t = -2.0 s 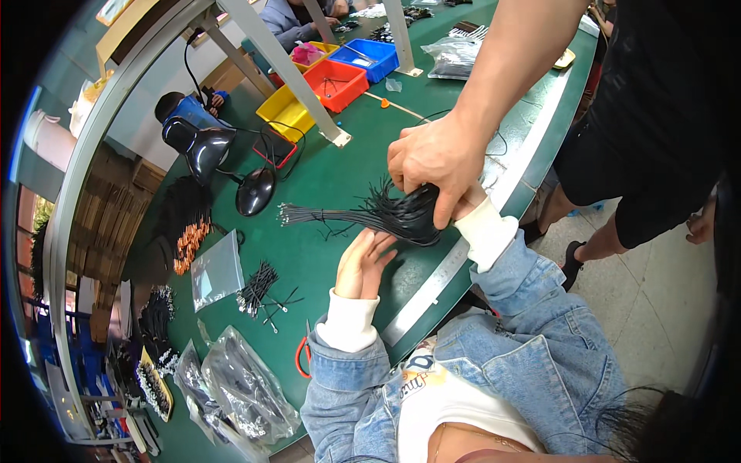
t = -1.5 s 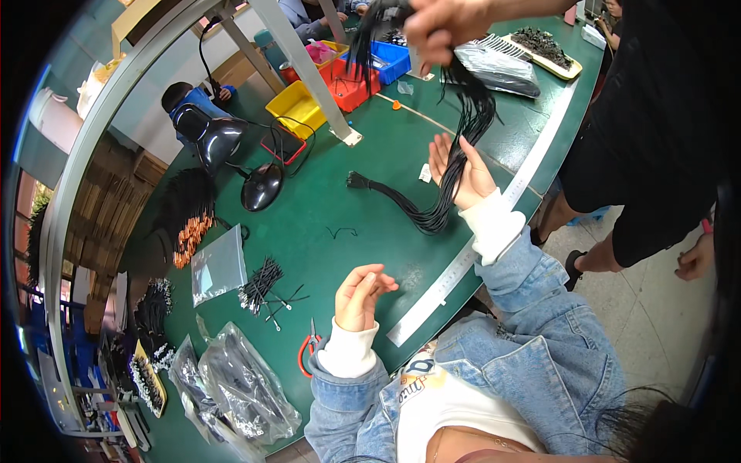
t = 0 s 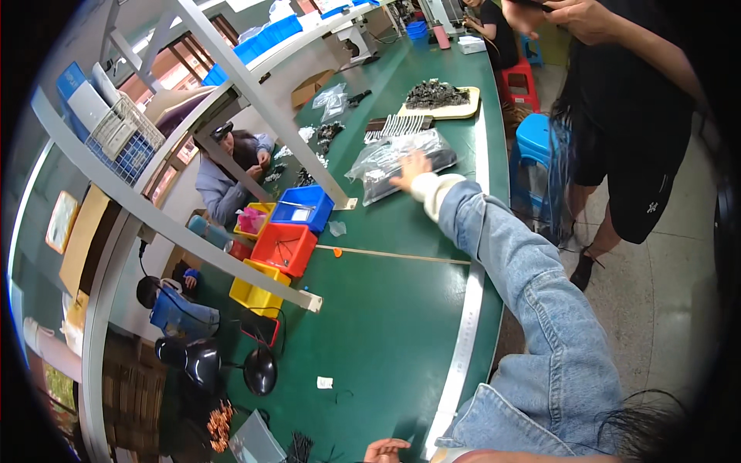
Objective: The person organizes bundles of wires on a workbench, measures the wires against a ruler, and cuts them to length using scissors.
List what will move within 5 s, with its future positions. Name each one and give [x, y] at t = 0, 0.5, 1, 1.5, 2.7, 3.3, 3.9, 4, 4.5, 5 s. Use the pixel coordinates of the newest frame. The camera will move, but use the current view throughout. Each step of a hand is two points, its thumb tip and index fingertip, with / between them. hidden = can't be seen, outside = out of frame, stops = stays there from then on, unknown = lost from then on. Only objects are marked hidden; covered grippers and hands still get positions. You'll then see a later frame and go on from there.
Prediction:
clear plastic bag: [399, 164] [396, 167] [409, 205] [403, 207] [377, 237] [356, 305] [352, 321] [347, 328] [350, 357] [369, 326]
thick bundle of black wires with ring terminals: [405, 174] [399, 179] [389, 217] [387, 217] [384, 263] [358, 344] [348, 311] [350, 279] [389, 229] [430, 252]
left hand: [377, 460]/[389, 444] [369, 444]/[380, 431] [379, 446]/[380, 430] [366, 447]/[374, 431] [366, 443]/[371, 432] [334, 386]/[325, 365] [317, 380]/[334, 376] [324, 377]/[342, 374] [301, 401]/[319, 399] [319, 384]/[322, 379]
right hand: [391, 184]/[398, 157] [419, 160]/[442, 136] [420, 190]/[426, 195] [399, 163]/[397, 160] [359, 255]/[360, 228] [385, 368]/[337, 325] [367, 340]/[335, 276] [359, 309]/[346, 238] [418, 174]/[397, 181] [432, 196]/[388, 204]

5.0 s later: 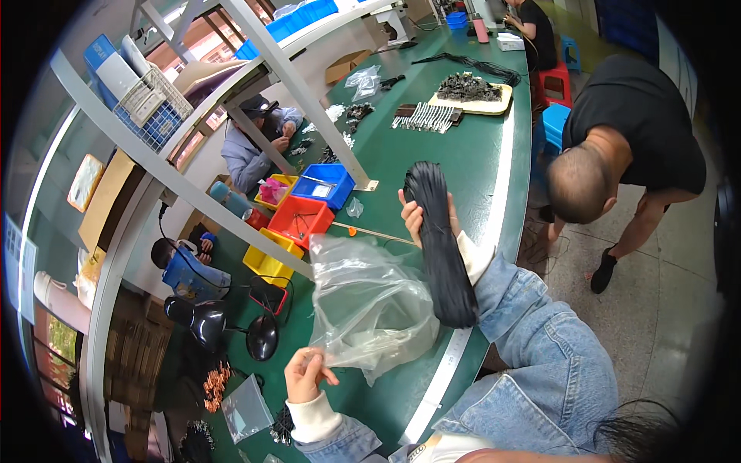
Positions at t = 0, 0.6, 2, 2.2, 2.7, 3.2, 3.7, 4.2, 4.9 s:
clear plastic bag: [370, 307] [367, 212] stops
thick bundle of black wires with ring terminals: [440, 243] [454, 240] [384, 330] [384, 332] [382, 337] [382, 341] [390, 350] stops
left hand: [315, 356]/[319, 351] [348, 285]/[358, 280] [388, 381]/[355, 351] [393, 378]/[358, 353] [401, 377]/[363, 356] [401, 376]/[363, 358] [385, 350]/[382, 339] [387, 342]/[381, 341] [391, 345]/[388, 342]
right hand: [449, 189]/[405, 191] [466, 189]/[421, 187] [397, 352]/[405, 345] [399, 347]/[402, 343] [402, 333]/[392, 333] [397, 336]/[390, 331] [407, 340]/[404, 341] [404, 338]/[400, 331] [396, 334]/[400, 336]

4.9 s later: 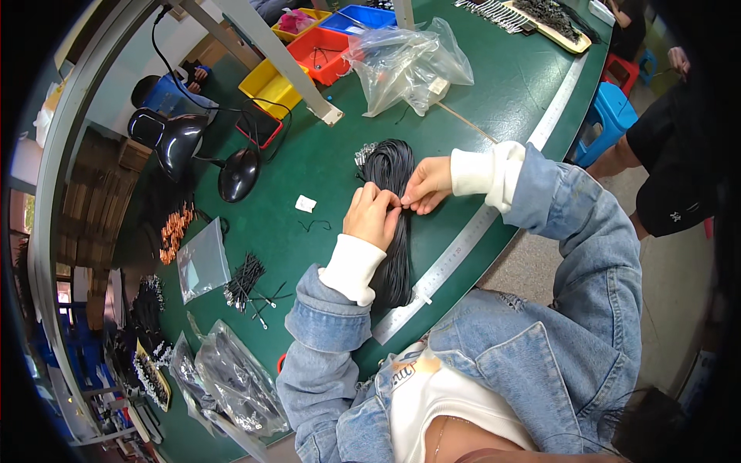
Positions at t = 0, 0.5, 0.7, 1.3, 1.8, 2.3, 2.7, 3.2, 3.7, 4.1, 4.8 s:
thick bundle of black wires with ring terminals: [394, 220] [393, 218] [394, 218] [393, 220] [387, 222] [390, 208] [392, 197] [416, 168] [430, 193] [423, 182] [443, 186]
left hand: [395, 212]/[393, 207] [391, 212]/[388, 206] [391, 209]/[389, 206] [388, 209]/[384, 205] [324, 216]/[314, 207] [411, 261]/[374, 228] [346, 182]/[347, 176] [406, 162]/[395, 154] [328, 181]/[328, 163] [241, 196]/[248, 190] [341, 171]/[346, 180]
right hand: [405, 202]/[407, 205] [411, 203]/[415, 199] [411, 210]/[415, 204] [407, 216]/[412, 208] [441, 196]/[438, 189] [387, 212]/[380, 216] [407, 202]/[385, 206] [421, 169]/[399, 163] [453, 167]/[423, 119] [486, 89]/[472, 87] [436, 190]/[427, 127]

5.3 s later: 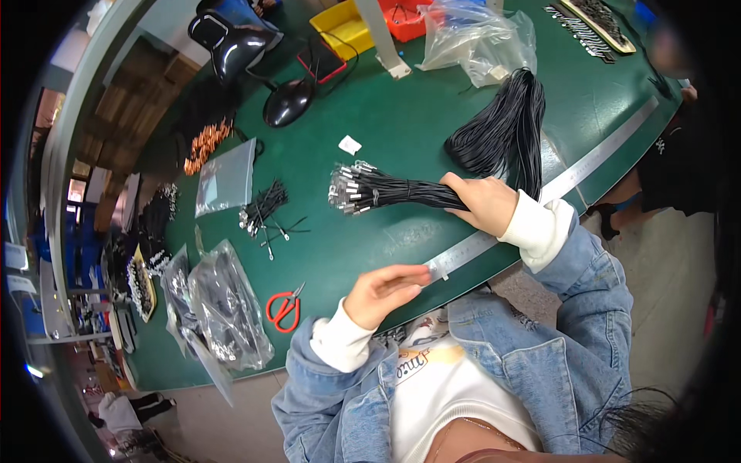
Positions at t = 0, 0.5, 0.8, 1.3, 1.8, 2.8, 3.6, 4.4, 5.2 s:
thick bundle of black wires with ring terminals: [492, 162] [487, 168] [468, 150] [475, 146] [470, 156] stops
left hand: [414, 284]/[422, 258] [380, 252]/[384, 242] [411, 200]/[400, 168] [424, 153]/[422, 133] [420, 161]/[418, 151] [431, 160]/[420, 161] [424, 158]/[419, 159] [416, 179]/[420, 195] [408, 161]/[422, 168]
right hand: [451, 213]/[448, 187] [456, 215]/[447, 190] [454, 168]/[446, 182] [476, 148]/[482, 182] [464, 168]/[472, 191] [454, 174]/[456, 188] [449, 182]/[451, 185] [457, 203]/[447, 189] [454, 191]/[450, 185]

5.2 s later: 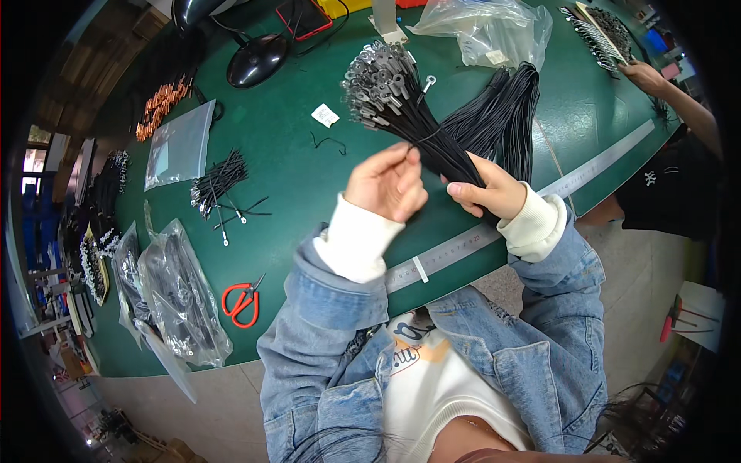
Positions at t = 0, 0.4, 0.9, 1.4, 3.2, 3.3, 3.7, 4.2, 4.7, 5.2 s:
thick bundle of black wires with ring terminals: [463, 150] [466, 151] [464, 158] [471, 141] hidden hidden [483, 127] [491, 173] [485, 172] [452, 166]
left hand: [400, 145]/[417, 157] [422, 169]/[414, 165] [404, 164]/[414, 186] [369, 157]/[392, 180] [76, 93]/[69, 76] [102, 74]/[89, 52] [304, 137]/[330, 113] [349, 176]/[363, 156] [357, 247]/[349, 200] outside
right hand: [449, 189]/[442, 179] [451, 188]/[443, 180] [442, 194]/[435, 170] [443, 179]/[448, 157] unknown

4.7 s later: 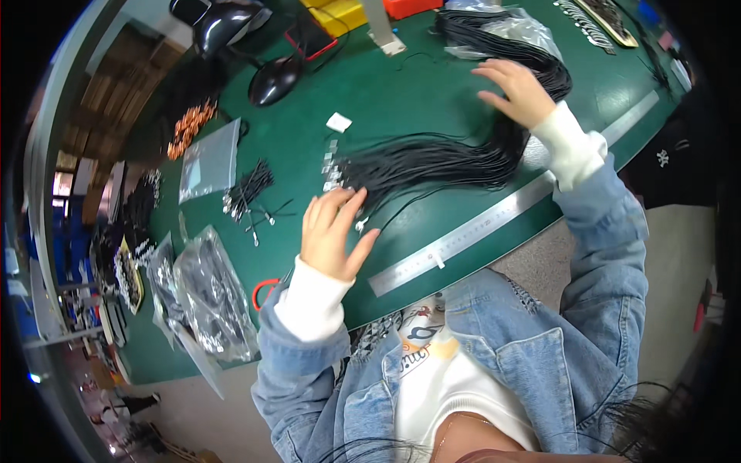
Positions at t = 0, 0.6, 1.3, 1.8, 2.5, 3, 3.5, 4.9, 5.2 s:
thick bundle of black wires with ring terminals: [486, 156] [458, 149] stops
a few black wires with ring terminals: hidden hidden [420, 111] [427, 234] [404, 232] [438, 263] [419, 253] [395, 283] [390, 285]
left hand: [372, 234]/[361, 191] outside [361, 321]/[363, 305] [371, 265]/[333, 236] [355, 264]/[357, 257] [399, 283]/[401, 275] [386, 283]/[386, 272] [369, 302]/[369, 295] [373, 308]/[373, 294]
right hand: [483, 94]/[479, 70] [422, 172]/[410, 151] [443, 131]/[439, 125] [455, 226]/[449, 221] [428, 230]/[426, 222] [466, 263]/[463, 255] [424, 215]/[420, 201] [407, 283]/[406, 279] [406, 284]/[401, 279]

